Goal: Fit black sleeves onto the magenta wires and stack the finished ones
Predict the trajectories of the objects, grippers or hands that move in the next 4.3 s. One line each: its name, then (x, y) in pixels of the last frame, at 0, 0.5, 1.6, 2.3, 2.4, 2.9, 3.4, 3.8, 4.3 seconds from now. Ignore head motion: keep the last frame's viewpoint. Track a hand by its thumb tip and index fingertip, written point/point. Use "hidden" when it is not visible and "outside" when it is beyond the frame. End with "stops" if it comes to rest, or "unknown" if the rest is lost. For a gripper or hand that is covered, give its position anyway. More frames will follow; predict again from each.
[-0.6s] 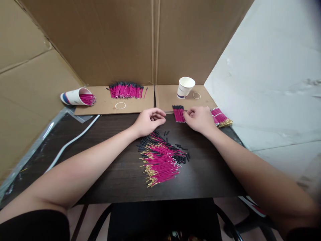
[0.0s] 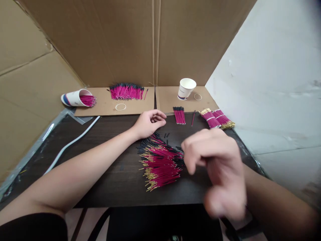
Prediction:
magenta wire with black sleeve: (193, 118) (193, 118) hidden (186, 114) (186, 114) hidden hidden hidden hidden
left hand: (166, 123)/(165, 119) (166, 123)/(165, 119) (166, 123)/(166, 121) (165, 123)/(166, 121) (165, 123)/(166, 121) (166, 130)/(164, 130) (166, 133)/(165, 135) (166, 131)/(165, 133) (166, 124)/(165, 125)

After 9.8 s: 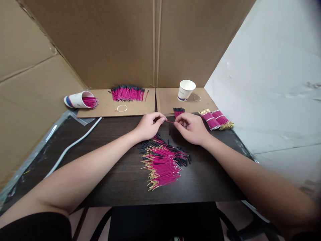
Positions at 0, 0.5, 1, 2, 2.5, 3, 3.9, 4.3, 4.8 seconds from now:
magenta wire with gold terminal: (171, 122) (173, 119) (172, 120) (186, 115) (186, 115) hidden hidden hidden hidden
small bunch of black-sleeved magenta wires: (179, 112) (179, 112) (179, 112) (179, 112) (179, 112) (179, 112) (181, 114) (183, 113) (186, 109)
left hand: (165, 118)/(167, 121) (166, 120)/(166, 119) (167, 120)/(167, 121) (166, 124)/(166, 122) (165, 126)/(165, 125) (166, 126)/(166, 125) (166, 126)/(166, 125) (165, 126)/(166, 126) (168, 123)/(167, 125)
right hand: (176, 123)/(177, 126) (179, 119)/(180, 123) (179, 121)/(180, 124) (187, 117)/(188, 120) (187, 118)/(188, 121) (185, 118)/(187, 121) (178, 116)/(186, 117) (183, 117)/(187, 117) (183, 112)/(184, 117)

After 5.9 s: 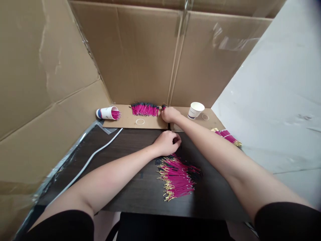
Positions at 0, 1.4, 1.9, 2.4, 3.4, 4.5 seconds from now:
single magenta wire with black sleeve: hidden hidden hidden hidden (167, 107) (172, 114)
right hand: (161, 112)/(164, 115) (160, 118)/(164, 119) (163, 117)/(167, 117) (165, 119)/(167, 117) (171, 108)/(173, 109) (172, 113)/(178, 114)

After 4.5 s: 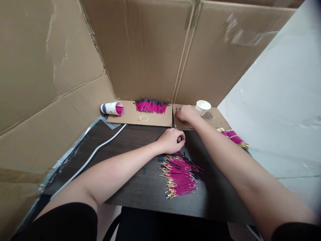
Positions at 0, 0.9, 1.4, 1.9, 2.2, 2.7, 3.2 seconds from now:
single magenta wire with black sleeve: (176, 112) (177, 110) (178, 110) (176, 111) (176, 113) (174, 115) (180, 119)
left hand: (182, 141)/(184, 143) (182, 142)/(183, 142) (182, 142)/(183, 143) (183, 142)/(183, 143) (181, 134)/(183, 136) (177, 132)/(181, 131) (173, 124)/(175, 125)
right hand: (177, 110)/(182, 112) (178, 118)/(179, 115) (175, 115)/(178, 113) (162, 105)/(164, 108) (174, 109)/(173, 112) (189, 141)/(191, 142) (186, 138)/(189, 139)

